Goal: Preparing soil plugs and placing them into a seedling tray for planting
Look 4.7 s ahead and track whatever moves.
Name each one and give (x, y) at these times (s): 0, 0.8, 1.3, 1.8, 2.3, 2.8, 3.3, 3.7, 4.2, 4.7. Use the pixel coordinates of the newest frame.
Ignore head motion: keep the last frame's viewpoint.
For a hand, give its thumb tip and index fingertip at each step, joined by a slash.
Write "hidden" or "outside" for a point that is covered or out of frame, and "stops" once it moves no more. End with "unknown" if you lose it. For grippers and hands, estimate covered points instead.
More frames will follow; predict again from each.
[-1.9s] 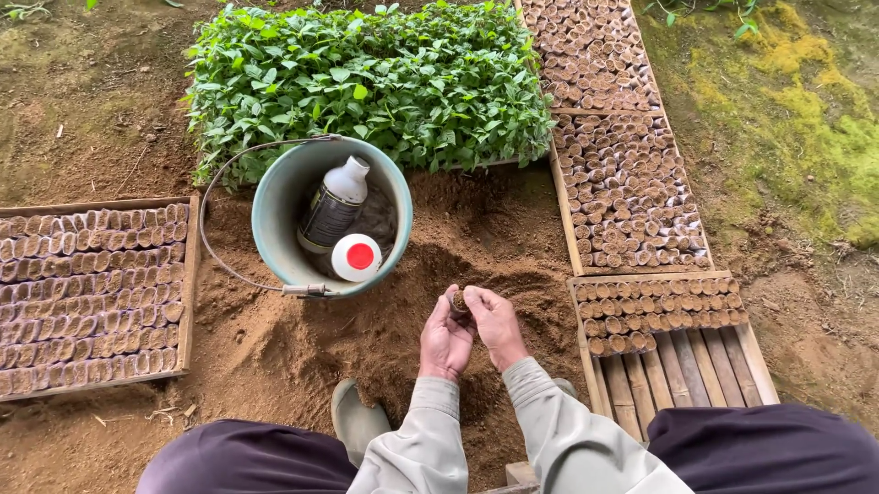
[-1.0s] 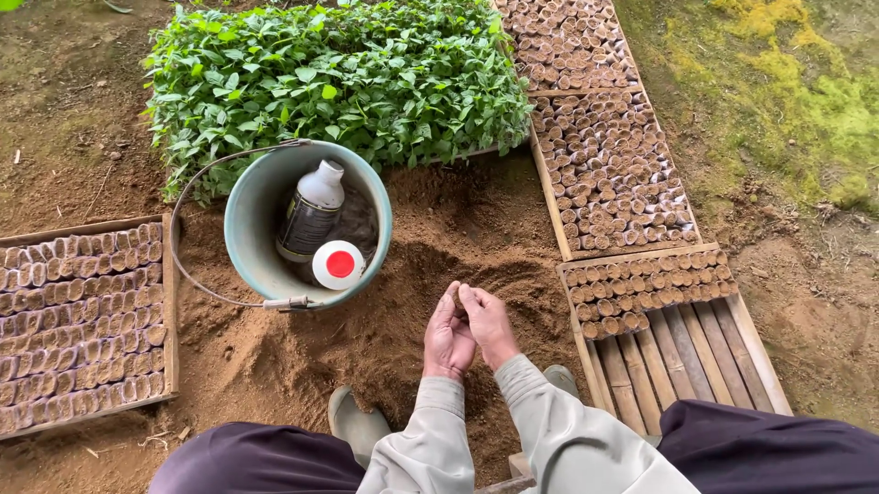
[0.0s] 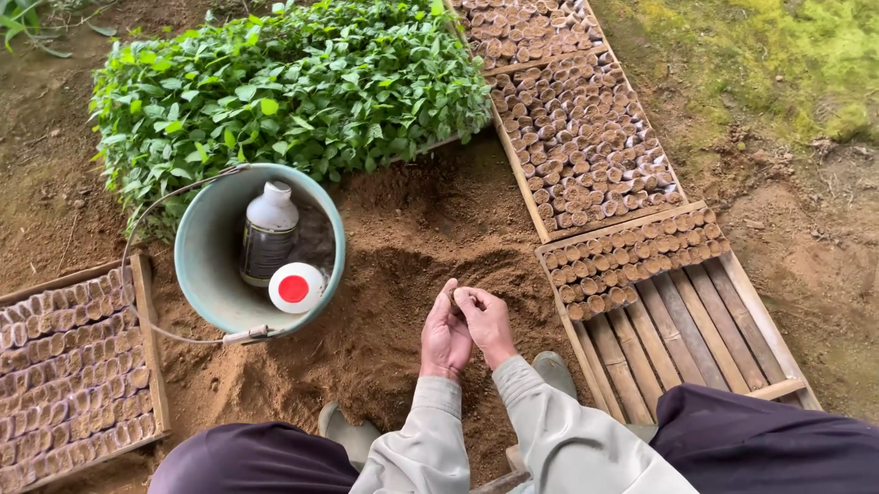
soil-filled plug: (459, 301) (517, 305) (640, 287) (655, 279) stops
left hand: (442, 296)/(451, 282) (499, 285)/(529, 298) (602, 315)/(587, 317) (604, 361)/(578, 339) (605, 376)/(585, 346) stops
right hand: (473, 286)/(470, 282) (539, 293)/(537, 288) (644, 289)/(642, 287) (651, 275)/(647, 276) (645, 274)/(646, 274) (644, 275)/(646, 274) (654, 277)/(652, 274) (644, 278)/(645, 276) (653, 274)/(650, 275) (652, 276)/(651, 275)

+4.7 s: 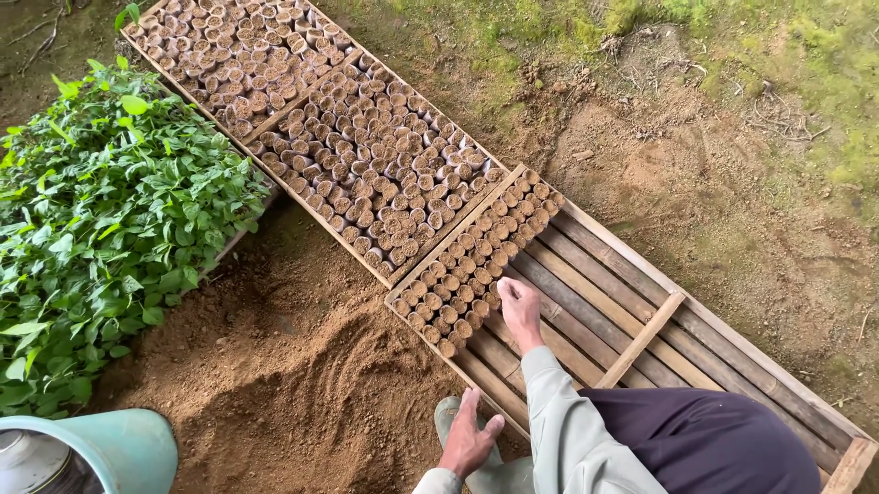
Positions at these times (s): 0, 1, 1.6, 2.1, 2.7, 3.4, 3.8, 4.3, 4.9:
small clear plastic plug sleeve: hidden hidden hidden hidden (38, 492) outside outside outside outside
left hand: (500, 417)/(475, 388) (269, 484)/(300, 472) outside outside outside outside outside outside outside
right hand: (498, 284)/(502, 278) (318, 438)/(311, 442) (224, 466)/(234, 460) (111, 433)/(114, 423) (56, 485)/(64, 493) outside outside outside outside

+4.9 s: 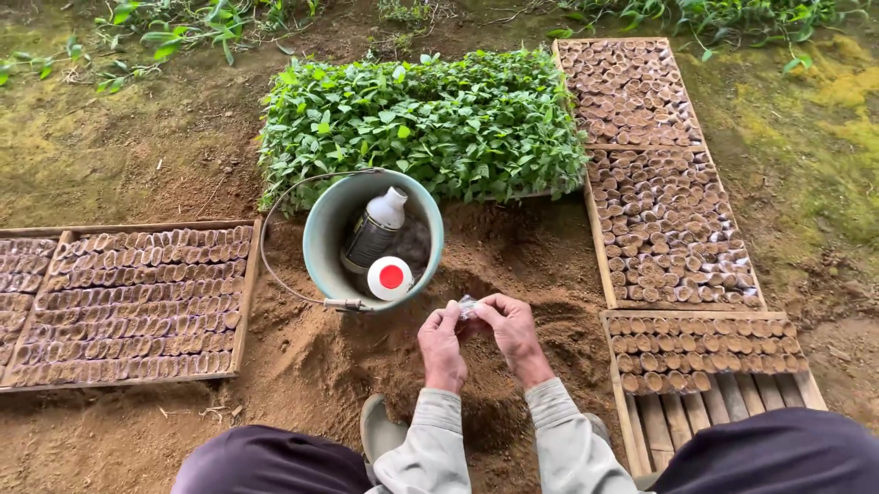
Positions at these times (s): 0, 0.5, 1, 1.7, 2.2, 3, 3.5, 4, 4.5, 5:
small clear plastic plug sleeve: (467, 309) (492, 332) (496, 342) (488, 352) (487, 345) (502, 342) (502, 345) (491, 351) stops
left hand: (456, 302)/(461, 314) (482, 330)/(474, 323) (482, 338)/(479, 330) (461, 357)/(466, 368) (490, 358)/(474, 339) (506, 344)/(507, 348) (504, 343)/(488, 334) (489, 350)/(487, 354) (492, 352)/(495, 357) (489, 358)/(490, 369)
right hand: (472, 305)/(471, 307) (500, 321)/(502, 333) (506, 344)/(503, 319) (496, 347)/(499, 356) (491, 350)/(492, 355) (507, 344)/(503, 354) (512, 342)/(507, 355) (499, 350)/(500, 352) (504, 353)/(503, 357) (500, 354)/(503, 361)

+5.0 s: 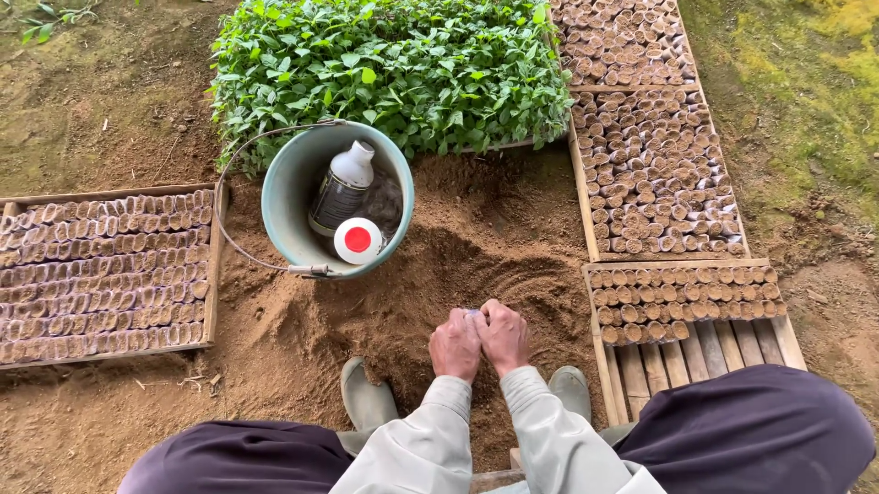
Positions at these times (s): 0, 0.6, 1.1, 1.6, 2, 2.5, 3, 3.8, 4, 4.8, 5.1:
small clear plastic plug sleeve: (472, 316) (446, 318) (421, 314) (421, 312) (438, 308) (446, 306) (449, 306) (463, 308) (456, 309) stops
left hand: (467, 317)/(468, 328) (439, 316)/(442, 313) (407, 312)/(405, 307) (411, 314)/(407, 303) (433, 312)/(431, 298) (443, 312)/(440, 299) (446, 311)/(443, 298) (440, 307)/(435, 302) (454, 303)/(458, 302) (445, 303)/(449, 307) (446, 303)/(449, 305)
right hand: (479, 313)/(482, 319) (449, 317)/(452, 317) (422, 321)/(434, 298) (445, 316)/(444, 312) (450, 303)/(446, 301) (455, 300)/(448, 298) (461, 302)/(450, 297) (464, 310)/(465, 310) (460, 312)/(460, 313) (455, 314)/(451, 307) (452, 316)/(452, 312)

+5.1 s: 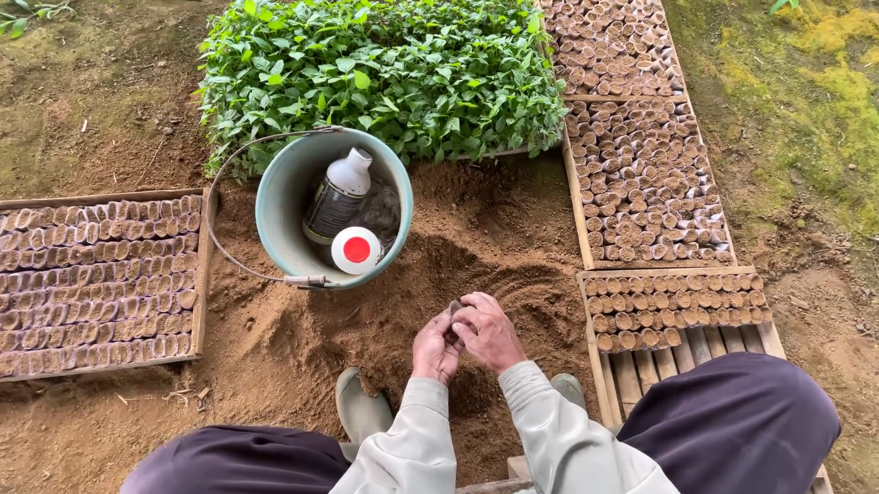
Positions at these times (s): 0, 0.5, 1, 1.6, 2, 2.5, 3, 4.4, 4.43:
small clear plastic plug sleeve: (455, 318) (446, 317) (436, 318) (425, 315) (433, 314) (438, 316) (444, 319) stops
left hand: (446, 311)/(450, 314) (443, 313)/(445, 307) (427, 312)/(431, 309) (418, 304)/(425, 298) (423, 305)/(426, 300) (424, 309)/(428, 304) (431, 310)/(436, 304) (433, 317)/(438, 312) (433, 317)/(438, 311)
right hand: (455, 325)/(454, 321) (446, 323)/(443, 309) (449, 302)/(449, 307) (443, 344)/(449, 342) (457, 306)/(459, 314) (446, 315)/(453, 317) (449, 316)/(457, 318) (457, 310)/(464, 315) (457, 310)/(465, 315)

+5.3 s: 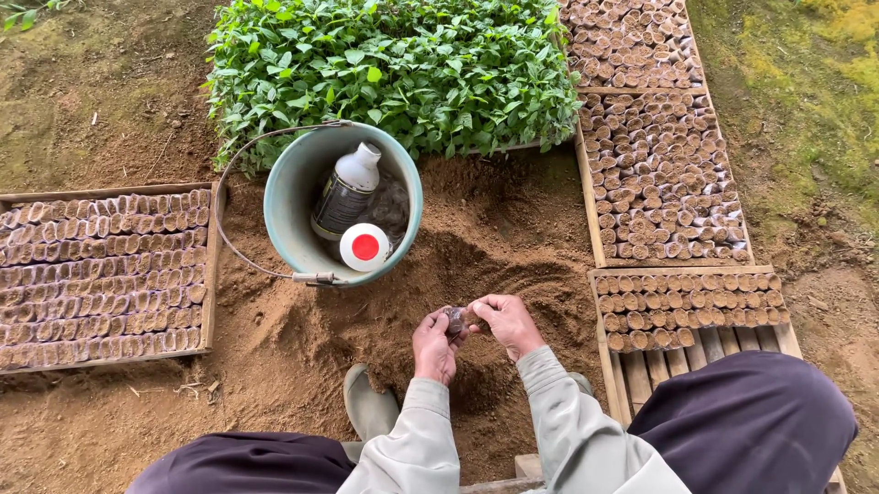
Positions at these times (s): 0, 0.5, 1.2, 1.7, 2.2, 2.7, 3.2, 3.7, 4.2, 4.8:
left hand: (443, 314)/(448, 309) (444, 315)/(448, 310) (447, 315)/(450, 310) (446, 315)/(449, 311) (459, 314)/(459, 310) (447, 305)/(455, 294) (445, 302)/(454, 290) (446, 301)/(456, 291) (449, 302)/(460, 295) (437, 310)/(443, 305)
right hand: (472, 304)/(466, 306) (477, 303)/(470, 305) (475, 305)/(466, 307) (477, 312)/(476, 311) (468, 322)/(470, 320) (464, 315)/(460, 310) (466, 322)/(460, 318) (463, 321)/(463, 317) (461, 319)/(459, 312) (471, 304)/(474, 302)

